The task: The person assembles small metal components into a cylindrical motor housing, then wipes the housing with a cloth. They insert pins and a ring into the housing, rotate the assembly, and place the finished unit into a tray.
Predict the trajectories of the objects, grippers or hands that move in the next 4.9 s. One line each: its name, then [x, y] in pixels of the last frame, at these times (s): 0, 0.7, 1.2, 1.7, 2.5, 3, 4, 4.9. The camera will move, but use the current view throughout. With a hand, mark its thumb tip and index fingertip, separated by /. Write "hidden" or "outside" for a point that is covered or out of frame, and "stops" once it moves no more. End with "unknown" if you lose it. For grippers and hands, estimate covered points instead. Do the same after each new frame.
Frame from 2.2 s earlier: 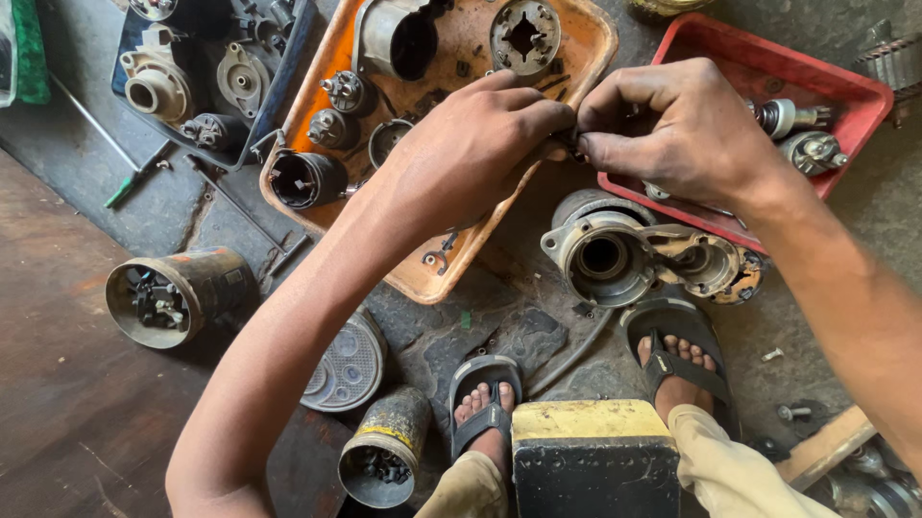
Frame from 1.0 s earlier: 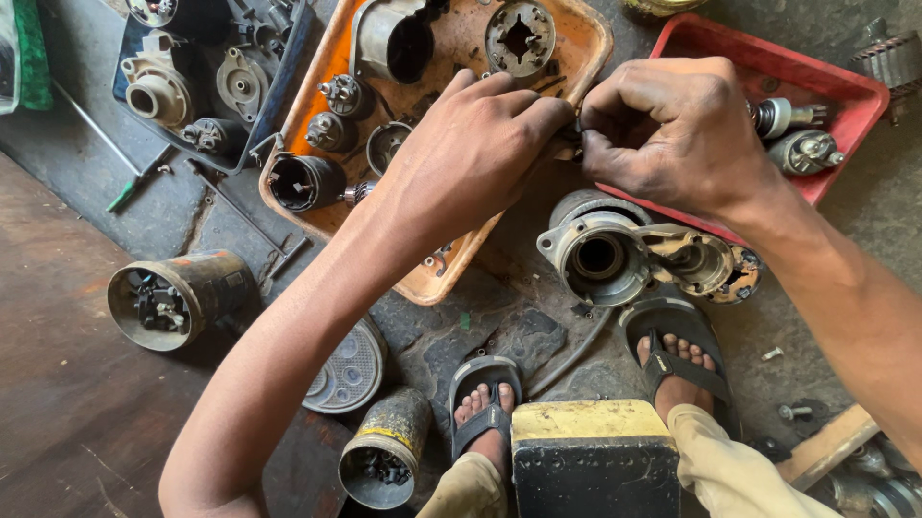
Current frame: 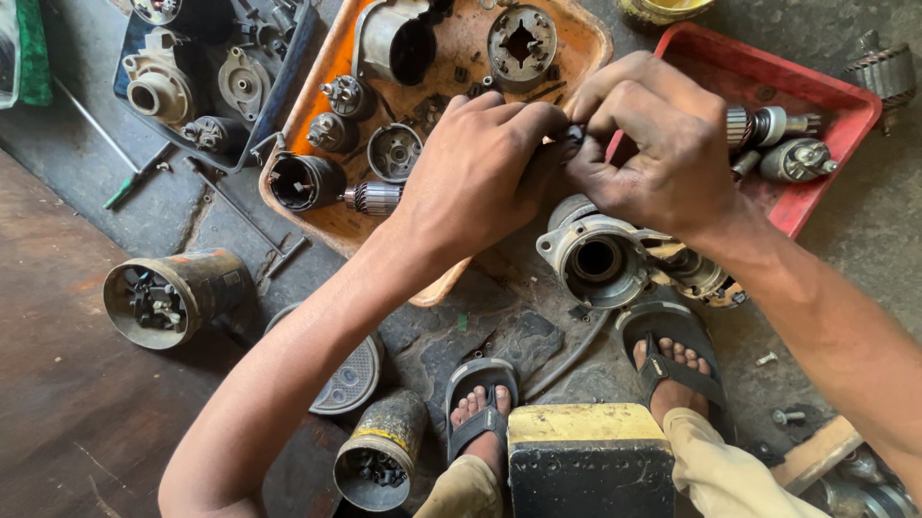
small black brush holder clip: [569, 138] [566, 143] [570, 153] [549, 158] [609, 197] [661, 232] [805, 253] [830, 278]
left hand: [563, 154]/[556, 131] [561, 173]/[547, 136] [564, 186]/[552, 157] [558, 181]/[545, 156] [442, 119]/[445, 92] [668, 268]/[675, 180] [775, 244]/[784, 232] [795, 268]/[792, 252]
right hand: [588, 137]/[605, 134] [581, 140]/[596, 111] [580, 165]/[594, 148] [619, 127]/[637, 122] [705, 120]/[690, 97] [846, 306]/[878, 307] [887, 312]/[909, 310] [844, 294]/[896, 276]

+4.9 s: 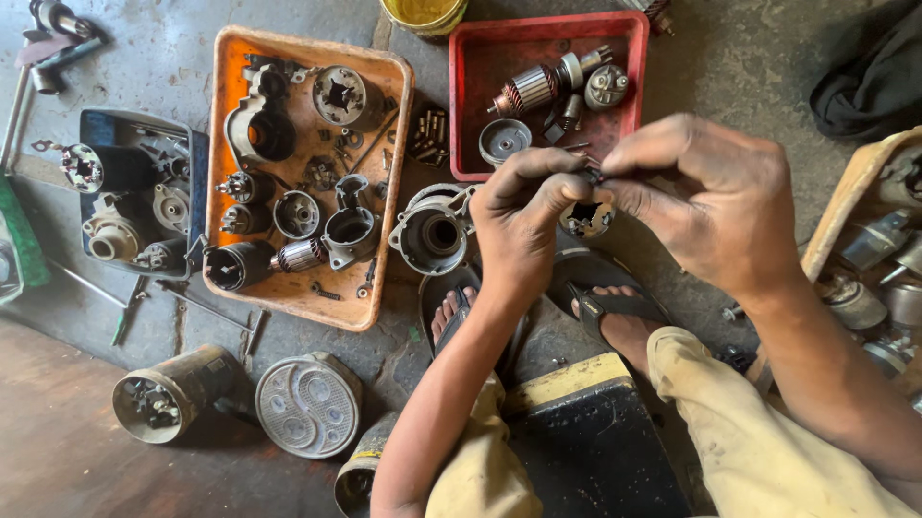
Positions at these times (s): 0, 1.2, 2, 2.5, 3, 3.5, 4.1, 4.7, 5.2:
cylindrical motor housing with tan brush plate: [586, 217] [588, 207] [597, 209] [608, 203] [603, 207] stops
small black brush holder clip: [592, 174] [670, 203] [639, 243] [649, 221] [637, 214] [623, 236] stops
left hand: [578, 178]/[575, 165] [596, 217]/[584, 200] [590, 246]/[595, 210] [617, 232]/[611, 209] [603, 238]/[613, 211] [604, 233]/[606, 220] stops
right hand: [591, 183]/[610, 153] [679, 206]/[676, 198] [646, 251]/[636, 233] [664, 227]/[656, 211] [650, 226]/[644, 209] [628, 250]/[626, 233] [624, 246]/[625, 230] [619, 241]/[622, 223] [620, 244]/[623, 220]

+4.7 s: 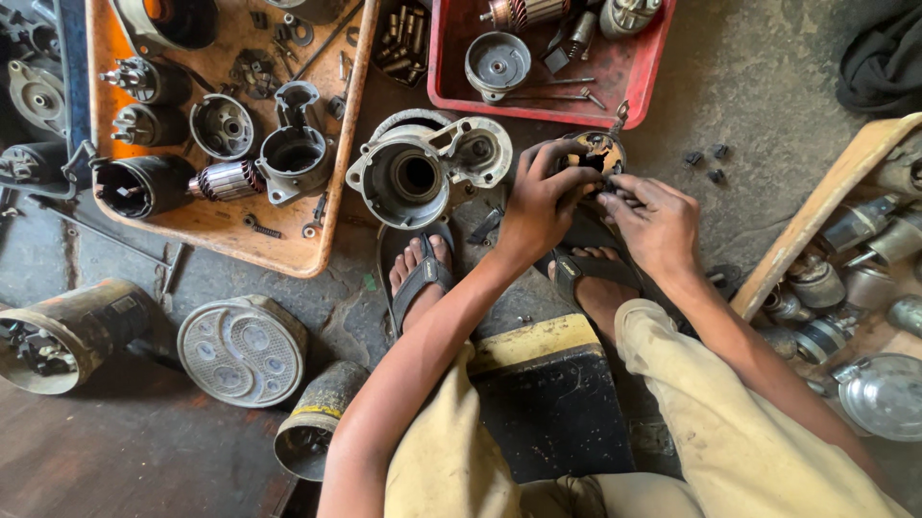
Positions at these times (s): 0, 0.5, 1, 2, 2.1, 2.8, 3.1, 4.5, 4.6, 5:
left hand: [588, 189]/[595, 174] [588, 187]/[589, 173] [584, 189]/[589, 174] [587, 181]/[590, 168] [589, 181]/[590, 170] [585, 191]/[585, 174] [601, 213]/[585, 153] [581, 201]/[597, 164] [590, 196]/[601, 158] [579, 189]/[597, 160]
right hand: [604, 198]/[611, 178] [604, 201]/[612, 175] [602, 195]/[606, 169] [610, 194]/[599, 170] [609, 195]/[600, 169] [609, 189]/[602, 166] [601, 185]/[596, 163] [610, 190]/[610, 185] [608, 188]/[606, 184] [618, 169]/[619, 153]

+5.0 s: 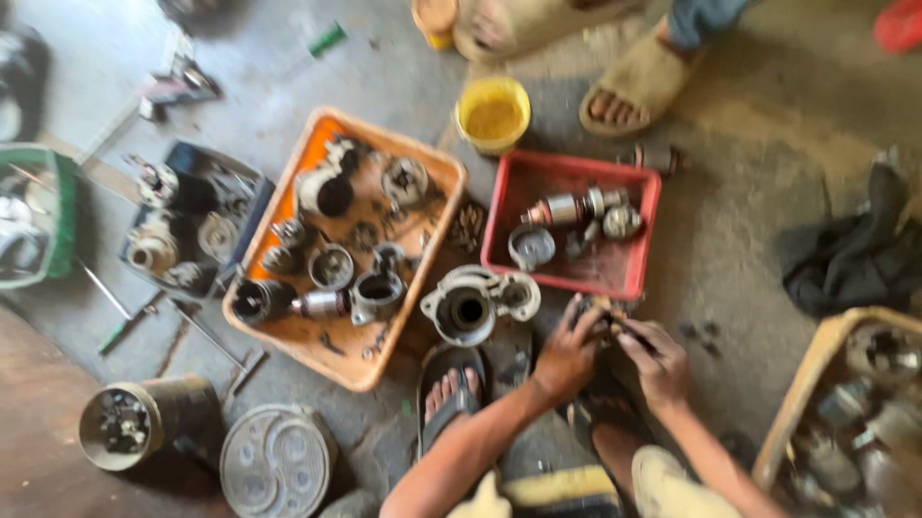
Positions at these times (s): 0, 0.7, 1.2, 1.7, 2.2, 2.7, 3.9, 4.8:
right hand: [628, 334]/[627, 321] [613, 308]/[614, 295] [616, 296]/[620, 287] [617, 298]/[621, 288] [618, 300]/[621, 288] [614, 296]/[622, 287] stops

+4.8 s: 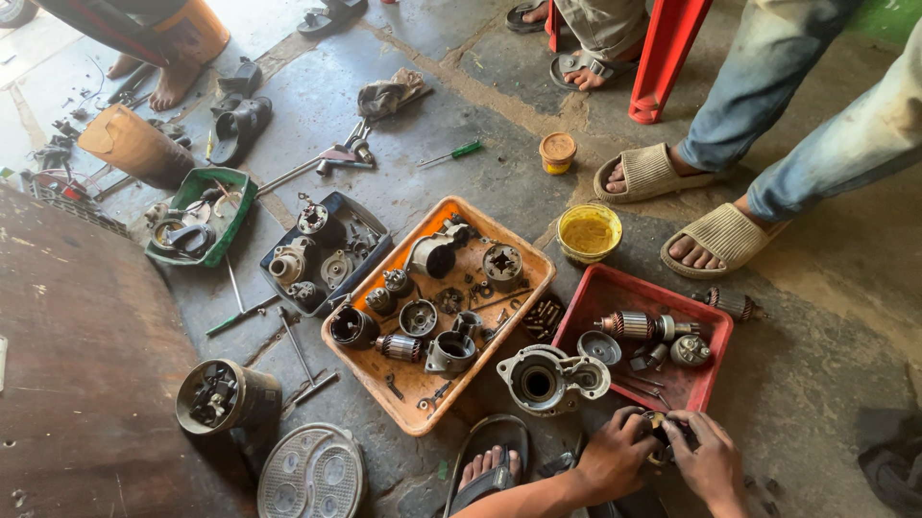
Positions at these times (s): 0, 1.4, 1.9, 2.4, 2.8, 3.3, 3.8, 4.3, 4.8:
cylindrical motor housing with tan brush plate: [657, 433] [657, 431] [656, 432] [669, 436] [674, 438] [672, 440] [676, 441] [677, 439] [672, 449]
left hand: [659, 474]/[658, 446] [661, 473]/[659, 445] [657, 473]/[659, 445] [658, 478]/[666, 440] [664, 479]/[673, 444] [671, 477]/[677, 447] [673, 484]/[676, 446] [659, 484]/[674, 450] [661, 485]/[669, 454]
right hand: [670, 423]/[674, 414] [669, 423]/[674, 413] [669, 421]/[674, 413] [675, 425]/[683, 416] [683, 445]/[689, 423] [692, 445]/[698, 426] [688, 444]/[694, 421] [684, 446]/[688, 417] [722, 459]/[728, 430]

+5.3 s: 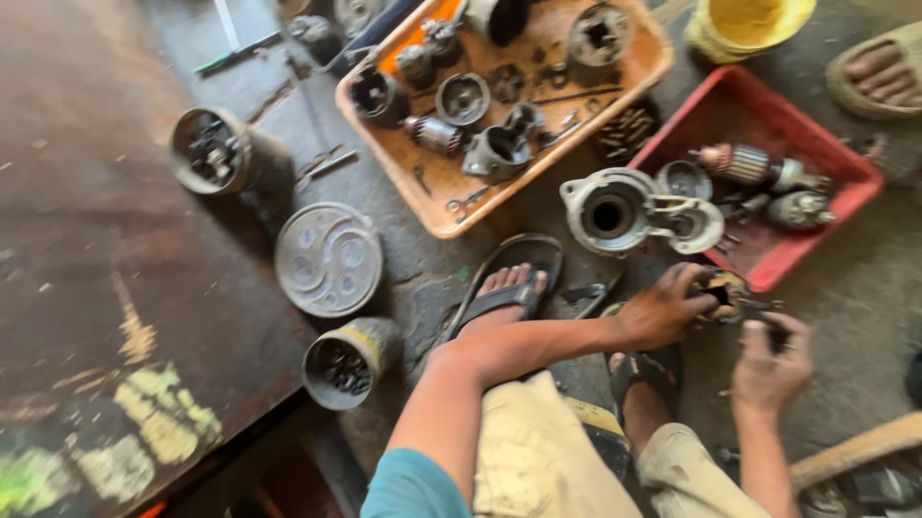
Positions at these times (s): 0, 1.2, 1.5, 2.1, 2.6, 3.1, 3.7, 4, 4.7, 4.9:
cylindrical motor housing with tan brush plate: [719, 295] [722, 291] [722, 291] [713, 294] [695, 299] [690, 297] [688, 298] [687, 297] [687, 292] [684, 290]
silver metal socket: hidden hidden hidden hidden hidden hidden [749, 230] [739, 216] [706, 302] [702, 300]
left hand: [702, 328]/[721, 301] [689, 325]/[712, 297] [690, 325]/[715, 297] [686, 325]/[708, 297] [667, 324]/[690, 304] [667, 324]/[678, 304] stops
right hand: [754, 321]/[765, 319] [709, 320]/[723, 300] [706, 319]/[723, 300] [753, 319]/[755, 315] [898, 325]/[845, 250] outside [750, 247]/[761, 224] [715, 227]/[756, 212] [699, 309]/[723, 288] [699, 310]/[712, 291]

